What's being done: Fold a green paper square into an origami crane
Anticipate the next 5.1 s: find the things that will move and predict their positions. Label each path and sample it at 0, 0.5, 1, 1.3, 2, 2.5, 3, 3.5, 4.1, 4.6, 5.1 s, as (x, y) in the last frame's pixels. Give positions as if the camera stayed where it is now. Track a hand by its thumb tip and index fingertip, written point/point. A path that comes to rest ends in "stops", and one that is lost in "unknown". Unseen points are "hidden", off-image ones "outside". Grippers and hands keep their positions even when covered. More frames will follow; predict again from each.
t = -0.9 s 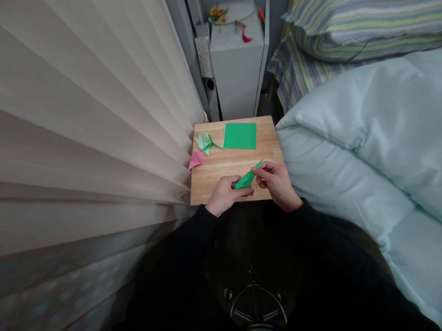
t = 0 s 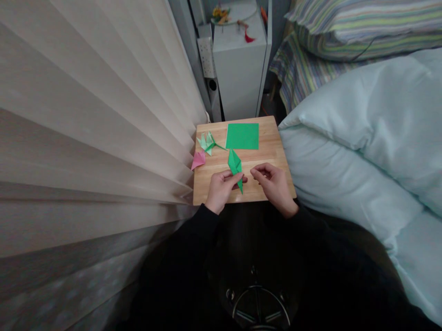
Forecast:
partly folded green origami crane: (236, 168) (249, 175) (254, 181) (253, 180) (252, 182) (249, 180) (247, 185) (246, 188) (246, 189) (245, 188) (244, 177)
left hand: (248, 173)/(245, 176) (256, 182)/(255, 186) (261, 192)/(257, 197) (261, 189)/(255, 194) (255, 186)/(252, 187) (243, 178)/(238, 172) (245, 173)/(241, 174) (242, 172)/(238, 173) (239, 171)/(235, 172) (238, 170)/(233, 171) (243, 172)/(238, 170)
right hand: (249, 171)/(250, 174) (257, 163)/(257, 179) (246, 177)/(252, 182) (254, 165)/(256, 172) (251, 177)/(253, 176) (252, 176)/(251, 176) (242, 184)/(245, 190) (241, 187)/(246, 194) (240, 188)/(249, 196) (240, 186)/(245, 194) (244, 179)/(239, 177)

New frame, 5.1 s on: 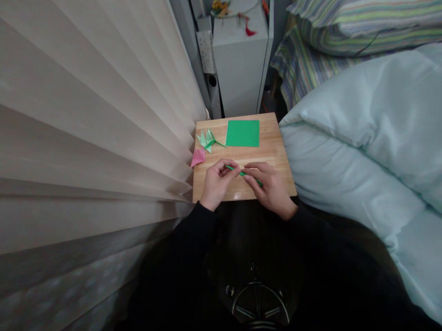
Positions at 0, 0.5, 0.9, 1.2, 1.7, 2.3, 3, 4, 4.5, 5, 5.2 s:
partly folded green origami crane: (244, 175) (246, 182) (245, 183) (244, 185) (246, 186) (245, 186) (246, 184) (251, 174) (251, 182) (249, 184) (248, 186)
left hand: (243, 169)/(238, 167) (242, 169)/(237, 166) (241, 167)/(235, 169) (238, 166)/(233, 168) (249, 173)/(241, 177) (243, 170)/(239, 172) (244, 169)/(239, 173) (250, 180)/(243, 172) (250, 182)/(248, 180) (255, 180)/(248, 177) (253, 180)/(251, 178)
right hand: (244, 177)/(240, 175) (239, 180)/(240, 186) (239, 183)/(242, 189) (238, 184)/(243, 192) (239, 182)/(239, 187) (238, 183)/(242, 190) (235, 190)/(243, 188) (252, 174)/(255, 166) (252, 180)/(251, 180) (253, 181)/(253, 180) (253, 177)/(253, 176)

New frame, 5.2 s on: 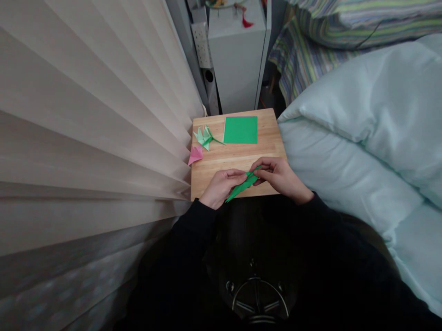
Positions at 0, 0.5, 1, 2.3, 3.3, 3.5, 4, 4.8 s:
right hand: (251, 174)/(251, 173) (252, 173)/(255, 164) (252, 165)/(254, 162) (249, 166)/(255, 171) (249, 166)/(254, 172) (249, 165)/(253, 172) stops

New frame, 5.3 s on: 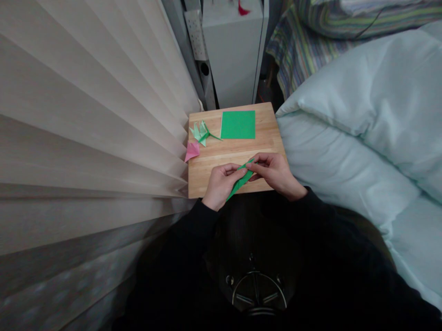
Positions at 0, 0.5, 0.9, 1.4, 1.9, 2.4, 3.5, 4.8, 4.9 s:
partly folded green origami crane: (242, 177) (241, 179) (240, 180) (242, 183) (241, 182) (242, 182) (242, 168) (244, 164) (239, 157)
left hand: (252, 169)/(248, 172) (252, 170)/(248, 173) (251, 168)/(247, 171) (255, 170)/(249, 174) (253, 170)/(248, 172) (254, 171)/(248, 172) (241, 162)/(237, 165) (241, 168)/(236, 166) (234, 161)/(229, 160)
right hand: (244, 165)/(251, 169) (249, 158)/(251, 164) (247, 163)/(250, 165) (248, 166)/(250, 168) (243, 164)/(248, 168) (243, 165)/(249, 168) (242, 166)/(251, 152) (245, 167)/(246, 157) (254, 154)/(259, 151)

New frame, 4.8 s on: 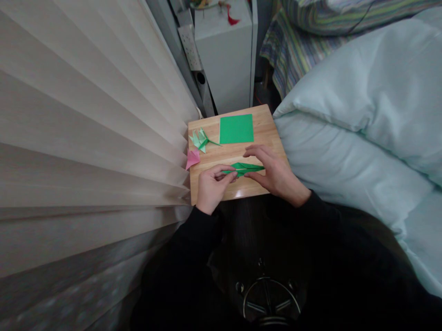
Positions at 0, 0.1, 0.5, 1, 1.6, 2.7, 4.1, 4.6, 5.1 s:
partly folded green origami crane: (243, 169) (238, 162) (244, 159) (248, 157) (252, 157) (251, 155) (263, 153) (269, 151) (265, 154)
left hand: (240, 173)/(236, 171) (233, 166)/(228, 165) (240, 167)/(236, 164) (245, 166)/(243, 163) (248, 163)/(244, 162) (251, 161)/(237, 160) (253, 156)/(246, 159) (239, 153)/(235, 156) (246, 158)/(238, 159)
right hand: (245, 172)/(244, 162) (252, 159)/(257, 155) (240, 169)/(246, 166) (247, 162)/(251, 165) (249, 162)/(254, 165) (250, 161)/(267, 149) (253, 156)/(256, 158) (256, 153)/(262, 157) (249, 160)/(254, 162)

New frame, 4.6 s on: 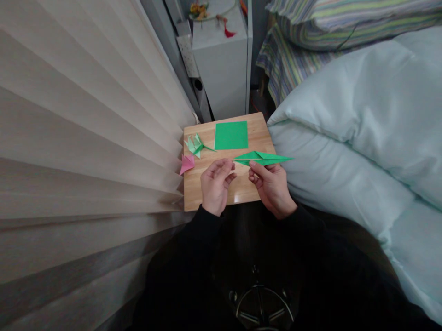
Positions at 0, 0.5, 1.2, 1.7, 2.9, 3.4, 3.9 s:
left hand: (232, 161)/(228, 164) (239, 167)/(231, 166) (245, 169)/(236, 166) (242, 168)/(241, 165) (245, 168)/(236, 166) (245, 167)/(235, 168) (241, 166)/(225, 163)
right hand: (248, 162)/(254, 165) (241, 168)/(246, 170) (244, 166)/(248, 171) (241, 169)/(243, 171) (246, 165)/(249, 169) (245, 165)/(249, 170) (242, 169)/(247, 174)

